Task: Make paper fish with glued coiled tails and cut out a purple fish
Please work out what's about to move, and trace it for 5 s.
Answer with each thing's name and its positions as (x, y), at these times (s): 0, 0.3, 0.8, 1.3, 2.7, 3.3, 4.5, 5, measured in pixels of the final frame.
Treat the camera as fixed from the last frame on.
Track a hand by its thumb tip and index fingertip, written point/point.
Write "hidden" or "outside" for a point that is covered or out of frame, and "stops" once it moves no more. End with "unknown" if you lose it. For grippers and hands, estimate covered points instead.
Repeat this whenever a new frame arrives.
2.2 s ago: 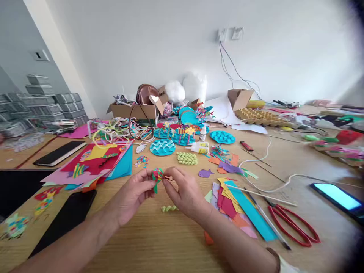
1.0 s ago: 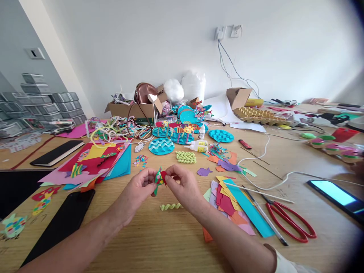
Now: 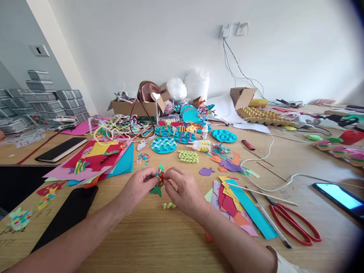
left hand: (164, 177)/(160, 185) (162, 178)/(157, 185) (160, 178)/(153, 185) (160, 178)/(155, 185) (163, 179)/(157, 183) (163, 178)/(160, 183) (164, 176)/(162, 178) (165, 176)/(163, 178)
right hand: (167, 180)/(163, 185) (166, 176)/(165, 182) (168, 175)/(169, 179) (169, 173)/(170, 176) (162, 183)/(161, 185) (167, 180)/(165, 185) (166, 178)/(162, 182) (165, 180)/(163, 181)

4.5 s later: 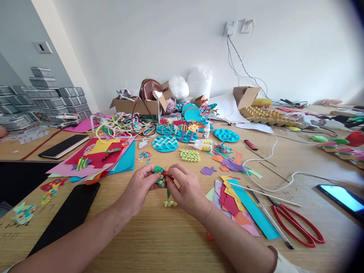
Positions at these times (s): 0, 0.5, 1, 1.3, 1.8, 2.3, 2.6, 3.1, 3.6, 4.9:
right hand: (168, 176)/(164, 180) (166, 178)/(165, 179) (170, 175)/(167, 179) (168, 175)/(167, 178) (168, 176)/(166, 180) (167, 175)/(168, 176) (167, 176)/(170, 176) (169, 175)/(172, 175) (168, 175)/(172, 175) (166, 178)/(169, 178)

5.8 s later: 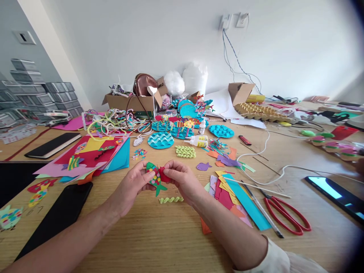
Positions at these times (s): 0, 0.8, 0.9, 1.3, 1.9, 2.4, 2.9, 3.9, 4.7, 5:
small red paper fish with colorful triangles: (164, 175) (163, 175) (162, 175) (153, 178) (157, 181) (155, 183) (155, 183) (158, 178) (159, 170) (159, 168)
left hand: (157, 171)/(157, 169) (158, 174)/(156, 170) (157, 175)/(156, 170) (155, 175)/(153, 174) (155, 176)/(157, 179) (155, 174)/(153, 177) (156, 174)/(155, 178) (159, 175)/(157, 172) stops
right hand: (163, 171)/(165, 172) (162, 169)/(166, 171) (163, 170)/(167, 170) (163, 169)/(160, 164) (164, 176)/(161, 179) (163, 176)/(159, 184) (162, 176)/(156, 182) (158, 172)/(162, 176) (160, 172)/(157, 175) (160, 173)/(157, 173)

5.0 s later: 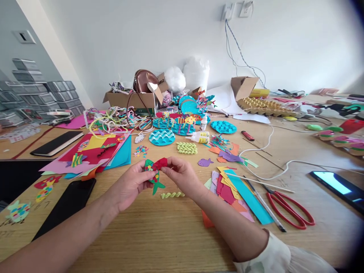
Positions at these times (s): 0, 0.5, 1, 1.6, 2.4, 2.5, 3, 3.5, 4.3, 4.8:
green paper fish with colored dots: (154, 175) (152, 175) (153, 176) (153, 176) (153, 173) (152, 173) (151, 174) (146, 172) (65, 147) (68, 156)
small red paper fish with colorful triangles: (160, 164) (161, 164) (165, 167) (157, 176) (157, 179) (157, 178) (156, 177) (165, 166) (167, 169) (166, 173)
left hand: (160, 172)/(155, 168) (159, 172)/(157, 169) (160, 175)/(158, 175) (157, 177)/(157, 177) (157, 171)/(153, 177) (157, 170)/(152, 178) (156, 168)/(153, 175) (148, 162)/(146, 170) (66, 144)/(58, 144) (65, 146)/(64, 145)
right hand: (161, 169)/(158, 169) (161, 169)/(161, 168) (160, 173)/(156, 161) (162, 163)/(161, 170) (158, 176)/(161, 174) (159, 176)/(160, 175) (160, 174)/(160, 177) (165, 164)/(170, 163) (162, 166)/(168, 167) (160, 168)/(166, 169)

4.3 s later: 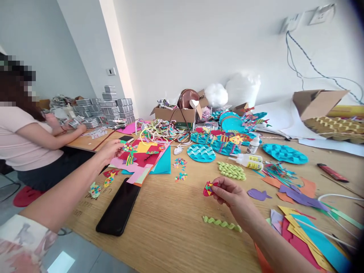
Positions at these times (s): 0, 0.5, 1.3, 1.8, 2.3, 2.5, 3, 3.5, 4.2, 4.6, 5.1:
green paper fish with colored dots: (129, 149) (124, 155) stops
small red paper fish with colorful triangles: (209, 189) (208, 193) (202, 188) (200, 192) (173, 162) (148, 142) (163, 144) (160, 147) stops
left hand: (129, 146)/(124, 146) (124, 146)/(122, 146) (209, 187)/(204, 190) (203, 190)/(200, 192) (173, 163)/(170, 159) (153, 144)/(147, 141) (161, 143)/(162, 143) (164, 157)/(166, 160) (136, 151)/(130, 156) (98, 187)/(101, 183) (100, 186)/(102, 183)
right hand: (210, 186)/(214, 188) (208, 187)/(212, 189) (213, 187)/(214, 187) (211, 187)/(211, 192) (211, 186)/(209, 183) (208, 189)/(207, 186) (205, 189)/(205, 192) (204, 190)/(205, 194) (202, 194)/(203, 197) (199, 198)/(200, 199) (198, 198)/(200, 201)

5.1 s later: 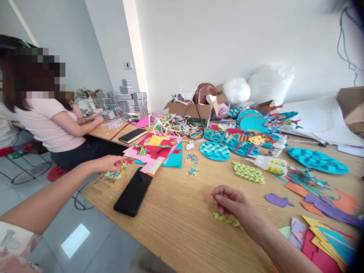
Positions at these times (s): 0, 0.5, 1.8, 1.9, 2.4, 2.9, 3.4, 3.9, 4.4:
long red paper fish with sparse triangles: (127, 161) (127, 161) (127, 161) (127, 161) (126, 160) (137, 154) (172, 163) (209, 191) (214, 193)
left hand: (118, 171)/(119, 169) (122, 170)/(128, 163) (127, 162)/(124, 160) (127, 161)/(124, 160) (128, 157)/(126, 159) (140, 155)/(135, 152) (170, 162)/(169, 157) (205, 191)/(207, 185) (142, 163)/(142, 161)
right hand: (212, 194)/(212, 197) (212, 195)/(212, 199) (211, 197)/(212, 200) (211, 197)/(212, 200) (211, 198)/(212, 200) (213, 196)/(214, 196) (221, 191)/(220, 191) (213, 199)/(209, 197) (215, 194)/(214, 197)

